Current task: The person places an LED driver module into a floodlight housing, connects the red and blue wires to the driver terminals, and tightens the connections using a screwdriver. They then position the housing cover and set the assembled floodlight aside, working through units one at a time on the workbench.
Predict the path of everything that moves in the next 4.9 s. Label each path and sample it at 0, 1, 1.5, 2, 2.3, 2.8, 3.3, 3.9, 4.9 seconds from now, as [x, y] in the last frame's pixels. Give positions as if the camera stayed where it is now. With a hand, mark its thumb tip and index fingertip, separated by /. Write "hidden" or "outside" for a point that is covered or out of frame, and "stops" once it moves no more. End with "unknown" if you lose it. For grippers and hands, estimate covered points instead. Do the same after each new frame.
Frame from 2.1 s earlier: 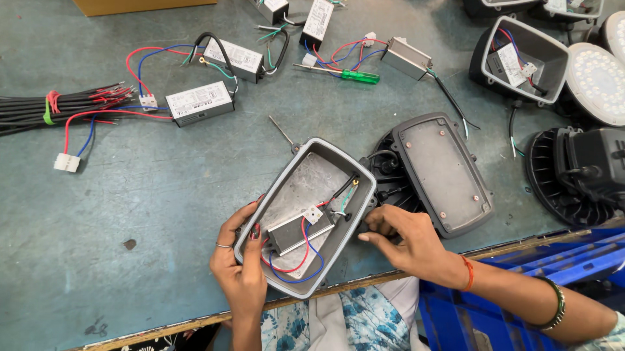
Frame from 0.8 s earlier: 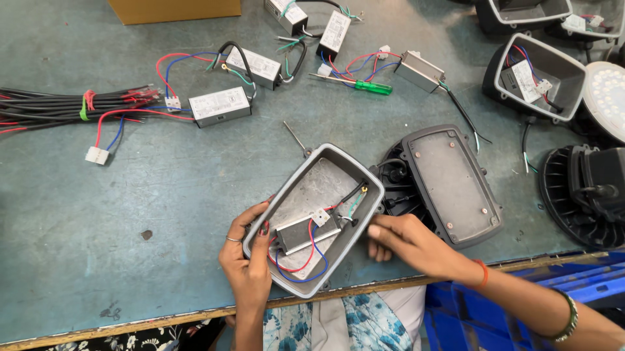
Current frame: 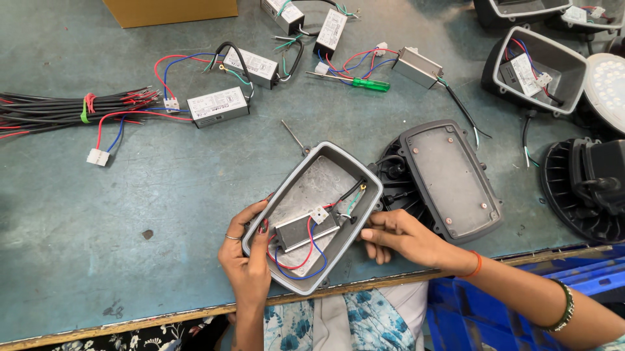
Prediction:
grey floodlight housing cover: [312, 217] [314, 218] [313, 219] [299, 221] [300, 222] [289, 202] [289, 217] [304, 222] [420, 206]
round finned floodlight base with grey plate: [439, 183] [439, 183] [439, 183] [439, 183] [429, 187] [420, 186] [427, 189] [436, 189] [461, 202]
LED driver with red and blue wires: [306, 230] [306, 230] [305, 231] [298, 235] [297, 233] [284, 229] [288, 229] [301, 234] [399, 211]
left hand: [263, 228]/[262, 206] [264, 228]/[264, 207] [263, 228]/[260, 209] [254, 231]/[237, 204] [247, 227]/[231, 202] [254, 188]/[245, 164] [245, 219]/[229, 193] [261, 235]/[240, 204] [374, 199]/[411, 143]
right hand: [363, 233]/[363, 244] [364, 236]/[366, 235] [362, 234]/[368, 238] [402, 219]/[414, 191] [416, 194]/[458, 143] [434, 175]/[460, 136] [424, 183]/[461, 131] [445, 169]/[450, 142] [429, 229]/[411, 195]

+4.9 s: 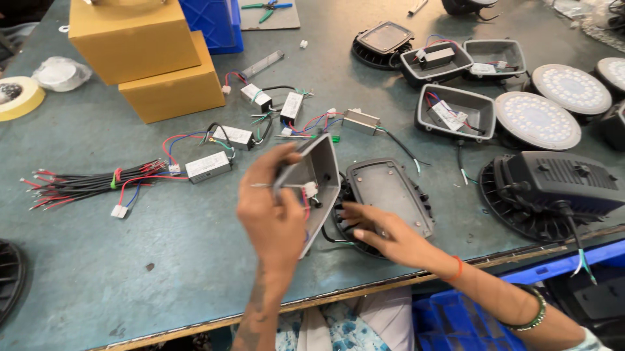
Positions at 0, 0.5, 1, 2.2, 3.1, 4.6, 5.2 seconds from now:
grey floodlight housing cover: [312, 193] [412, 204] [410, 200] [391, 192] [396, 201] [390, 200] [391, 203]
round finned floodlight base with grey plate: [383, 205] [373, 221] stops
left hand: [285, 194]/[290, 150] [499, 236]/[505, 211] [469, 235]/[468, 229] [344, 237]/[336, 225] [378, 244]/[363, 222] [388, 255]/[375, 236] [373, 221]/[353, 216]
right hand: [360, 229]/[345, 206] [460, 166]/[433, 167] [448, 206]/[439, 183] [403, 216]/[411, 163] [401, 222]/[419, 168] [399, 238]/[411, 172] [396, 240]/[411, 179]

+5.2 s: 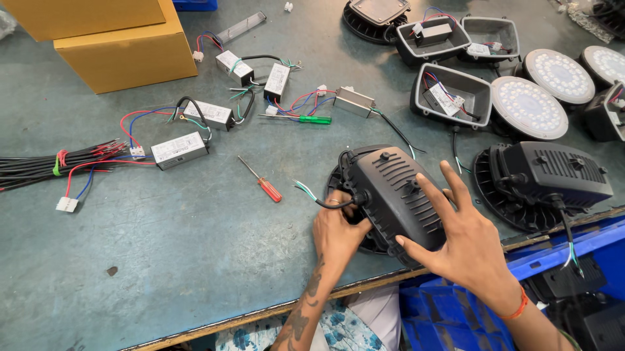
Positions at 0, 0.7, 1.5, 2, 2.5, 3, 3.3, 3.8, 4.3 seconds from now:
grey floodlight housing cover: [398, 202] [390, 202] [380, 199] [381, 191] [362, 177] [383, 172] [388, 184] [330, 154] [268, 202]
LED driver with red and blue wires: hidden hidden hidden hidden hidden [401, 212] [380, 200] [354, 185] hidden
left hand: [372, 217]/[351, 210] [348, 218]/[346, 201] [328, 163]/[320, 148] [308, 162]/[306, 154] [366, 202]/[348, 158] [388, 192]/[352, 130] [369, 181]/[324, 126] [317, 168]/[258, 132] [287, 241]/[244, 230]
right hand: [403, 241]/[423, 175] [385, 252]/[405, 180] [385, 240]/[391, 193] [385, 217]/[402, 160] [368, 210]/[370, 135] [392, 179]/[384, 94] [435, 183]/[416, 148] [358, 204]/[362, 171] [258, 218]/[222, 191]

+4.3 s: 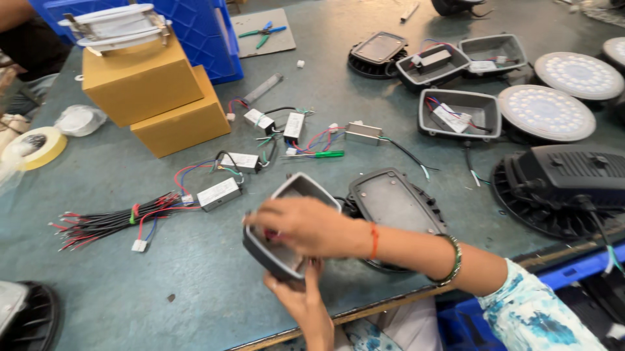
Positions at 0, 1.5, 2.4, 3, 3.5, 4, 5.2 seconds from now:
grey floodlight housing cover: [291, 229] [288, 267] [266, 273] [260, 273] [264, 260] [265, 269] [262, 272]
LED driver with red and blue wires: hidden [289, 265] [268, 269] [262, 268] [263, 264] [268, 270] [259, 273]
left hand: [309, 263]/[273, 257] [315, 198]/[308, 202] [298, 210]/[292, 212] [291, 212]/[286, 213] [290, 204]/[286, 207] [308, 200]/[307, 200] [274, 219]/[270, 206]
right hand: [277, 241]/[247, 221] [344, 205]/[333, 196] [341, 204]/[333, 197] [345, 203]/[335, 197] [335, 201]/[325, 191] [327, 209]/[319, 203] [327, 212]/[321, 202]

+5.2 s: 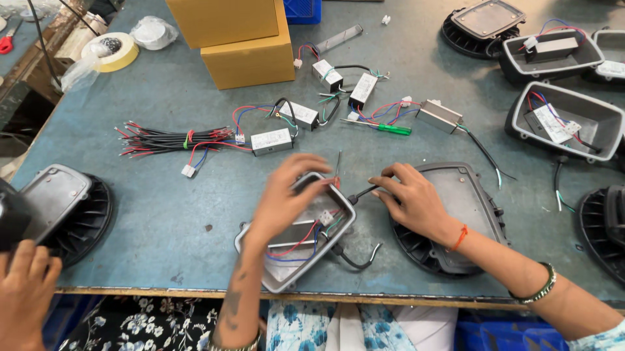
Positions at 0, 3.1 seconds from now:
right hand: [376, 194]/[373, 182] [606, 126]/outside

